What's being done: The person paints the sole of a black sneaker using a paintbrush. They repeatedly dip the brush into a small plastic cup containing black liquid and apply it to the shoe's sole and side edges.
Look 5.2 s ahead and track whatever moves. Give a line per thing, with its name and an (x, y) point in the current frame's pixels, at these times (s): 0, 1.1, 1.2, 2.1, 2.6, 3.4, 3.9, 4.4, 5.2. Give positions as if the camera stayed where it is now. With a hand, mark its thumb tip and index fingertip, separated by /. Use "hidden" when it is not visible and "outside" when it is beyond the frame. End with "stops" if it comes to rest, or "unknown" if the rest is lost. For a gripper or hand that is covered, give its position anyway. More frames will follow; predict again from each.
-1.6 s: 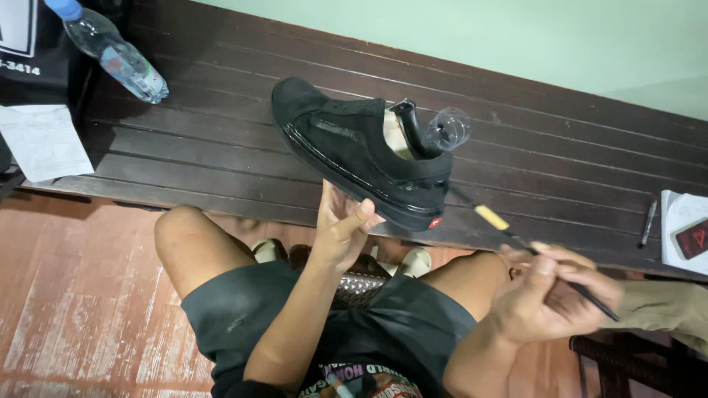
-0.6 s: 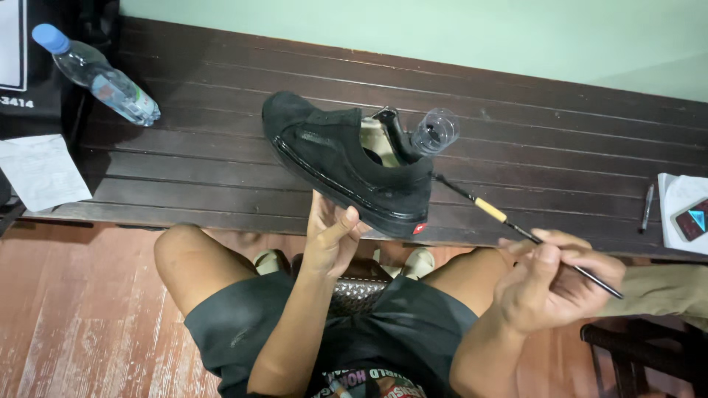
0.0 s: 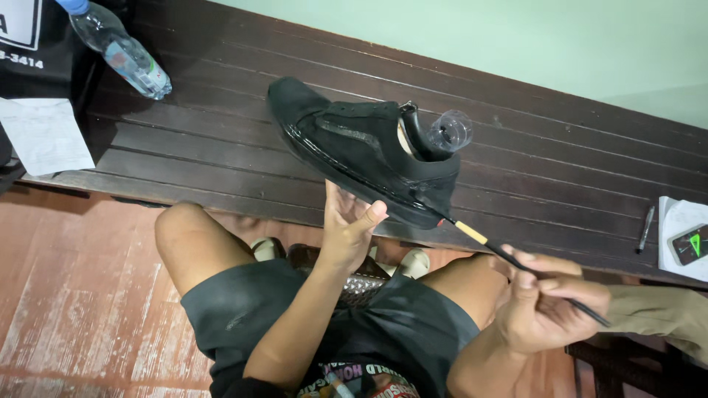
black sneaker: (363, 151) (356, 146) (360, 148) (360, 149) (360, 151) (338, 133) (309, 138) (312, 137) (327, 144)
black paintbrush with yellow band: (511, 261) (523, 248) (514, 245) (533, 258) (538, 224) (497, 128) (464, 129) (469, 132) (512, 236)
left hand: (383, 206)/(352, 152) (381, 203)/(344, 148) (383, 205)/(349, 150) (377, 204)/(347, 153) (370, 199)/(351, 157) (352, 205)/(321, 143) (308, 211)/(297, 163) (313, 205)/(301, 162) (374, 193)/(317, 154)
right hand: (524, 269)/(551, 285) (537, 255)/(559, 270) (526, 249)/(546, 265) (548, 267)/(570, 282) (552, 230)/(570, 241) (506, 128)/(514, 128) (464, 133)/(468, 130) (472, 137)/(475, 134) (540, 246)/(545, 256)

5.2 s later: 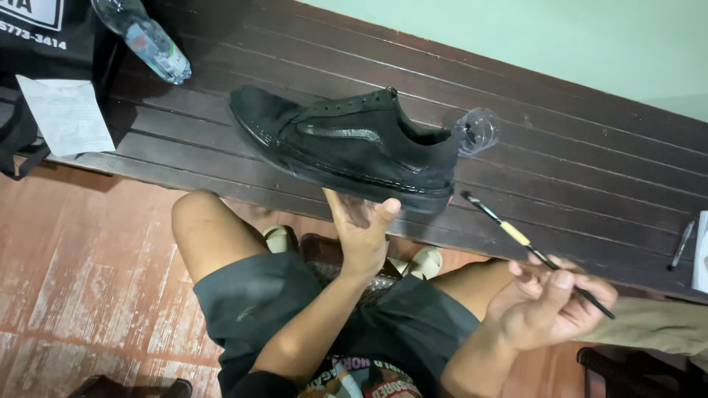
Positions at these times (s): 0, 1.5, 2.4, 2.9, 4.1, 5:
black sneaker: (346, 146) (358, 154) (365, 156) stops
black paintbrush with yellow band: (539, 255) (520, 275) (520, 280) (539, 280) (532, 280) (553, 277)
left hand: (393, 202)/(335, 155) (408, 210)/(348, 161) (410, 216)/(350, 165) (407, 214)/(348, 161) (413, 222)/(358, 168) (412, 223)/(358, 164)
right hand: (570, 270)/(574, 280) (544, 292)/(562, 307) (535, 292)/(558, 300) (563, 291)/(580, 303) (559, 291)/(571, 301) (577, 284)/(593, 297)

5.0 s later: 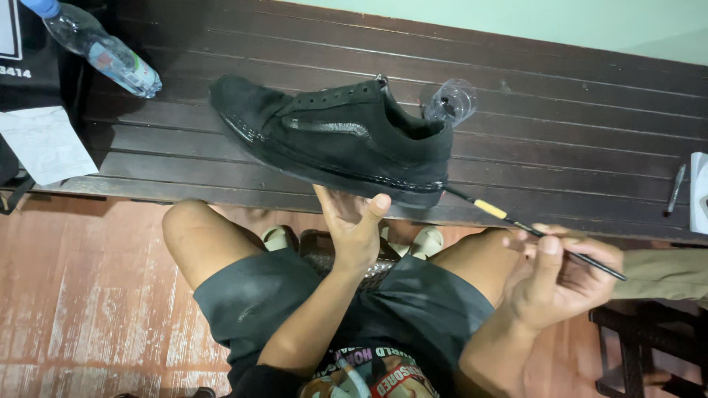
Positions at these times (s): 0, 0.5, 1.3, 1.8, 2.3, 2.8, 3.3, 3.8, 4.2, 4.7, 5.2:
black sneaker: (334, 138) (338, 139) (328, 139) (331, 141) (333, 141) (338, 140) (343, 142) (342, 138) (343, 138) (344, 140) (352, 140)
black paintbrush with yellow band: (531, 231) (534, 221) (533, 236) (505, 233) (517, 240) (530, 225) (542, 228) (537, 239) (527, 235) (522, 236) (529, 238)
right hand: (553, 235)/(570, 245) (559, 227)/(574, 236) (552, 244)/(569, 254) (527, 239)/(542, 249) (538, 249)/(558, 259) (556, 238)/(573, 250) (566, 238)/(582, 249) (559, 246)/(572, 255) (552, 241)/(566, 250) (549, 245)/(566, 253) (553, 248)/(572, 261)

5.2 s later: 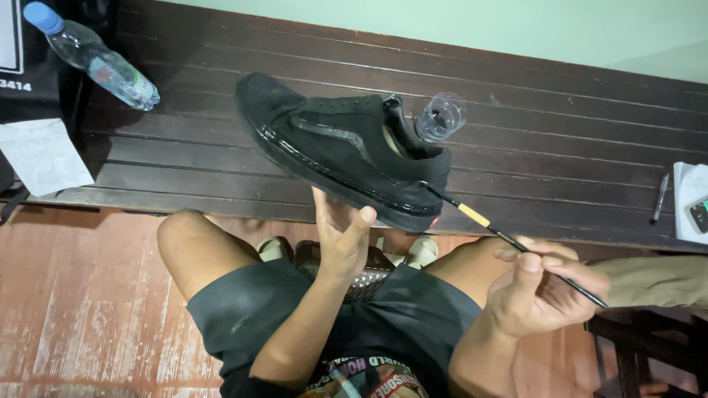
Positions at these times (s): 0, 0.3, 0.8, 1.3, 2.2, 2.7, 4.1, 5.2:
black sneaker: (343, 150) (344, 151) (340, 146) (340, 145) (319, 146) (323, 147) (332, 143) (338, 150)
black paintbrush with yellow band: (513, 243) (508, 243) (525, 229) (506, 225) (526, 207) (485, 104) (470, 118) (518, 242)
left hand: (370, 209)/(329, 155) (370, 205)/(328, 151) (374, 201)/(326, 150) (365, 198)/(327, 149) (309, 182)/(316, 153) (307, 188)/(323, 160) (325, 183)/(322, 152) (368, 214)/(328, 162)
right hand: (535, 252)/(554, 264) (527, 250)/(550, 263) (547, 234)/(562, 243) (528, 230)/(546, 239) (535, 217)/(553, 226) (501, 108)/(499, 107) (482, 123)/(481, 118) (550, 257)/(565, 264)

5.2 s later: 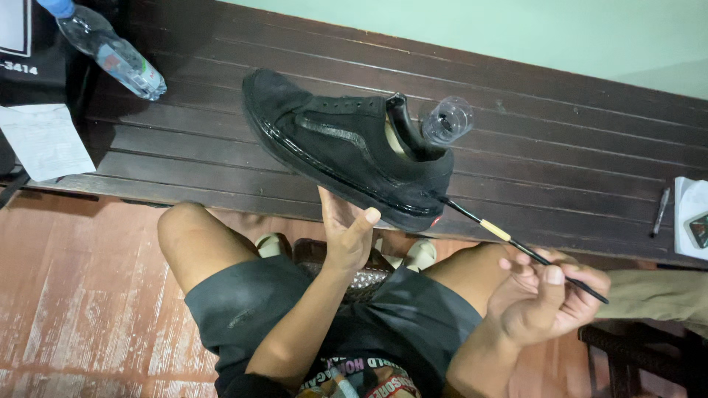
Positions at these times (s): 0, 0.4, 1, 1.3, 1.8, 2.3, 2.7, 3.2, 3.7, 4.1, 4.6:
black paintbrush with yellow band: (523, 249) (525, 256) (512, 266) (528, 272) (511, 259) (508, 245) (513, 243) (518, 246) (505, 244) (522, 251) (506, 250)
left hand: (374, 214)/(335, 160) (372, 212)/(335, 160) (375, 208)/(333, 153) (378, 210)/(331, 152) (382, 207)/(329, 150) (384, 205)/(328, 153) (386, 206)/(333, 156) (388, 206)/(328, 163) (384, 205)/(319, 160) stops
right hand: (554, 265)/(569, 273) (557, 272)/(571, 280) (530, 283)/(548, 290) (555, 292)/(576, 302) (539, 280)/(561, 285) (530, 260)/(550, 265) (537, 253)/(550, 259) (544, 257)/(560, 267) (529, 255)/(544, 267) (547, 260)/(558, 270) (533, 259)/(545, 268)

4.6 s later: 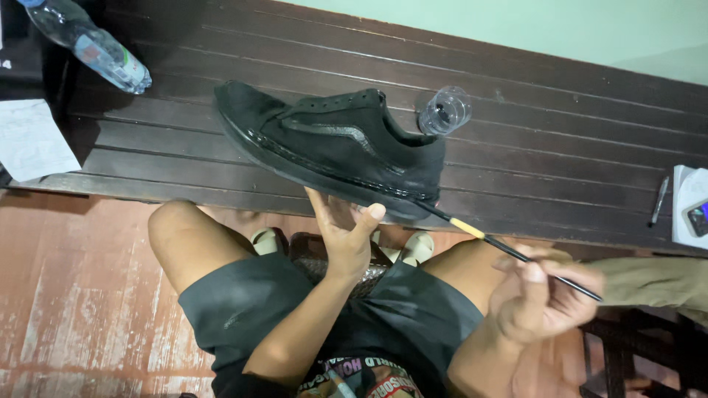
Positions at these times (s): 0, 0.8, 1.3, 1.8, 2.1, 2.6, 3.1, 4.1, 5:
black sneaker: (331, 148) (344, 150) (346, 150) (347, 152) (349, 152) (339, 150) stops
black paintbrush with yellow band: (507, 250) (529, 238) (518, 235) (518, 226) (524, 230) (513, 254) stops
left hand: (378, 204)/(315, 157) (368, 204)/(322, 152) (369, 208)/(329, 157) (368, 211)/(328, 156) (371, 209)/(328, 155) (402, 219)/(341, 170) (403, 218)/(343, 176) (403, 217)/(339, 171) (401, 215)/(334, 167)
right hand: (535, 260)/(547, 268) (558, 251)/(569, 253) (547, 245)/(559, 246) (545, 237)/(561, 238) (556, 241)/(567, 242) (538, 265)/(551, 274) (542, 269)/(557, 276) (534, 262)/(546, 274) (538, 262)/(551, 273)

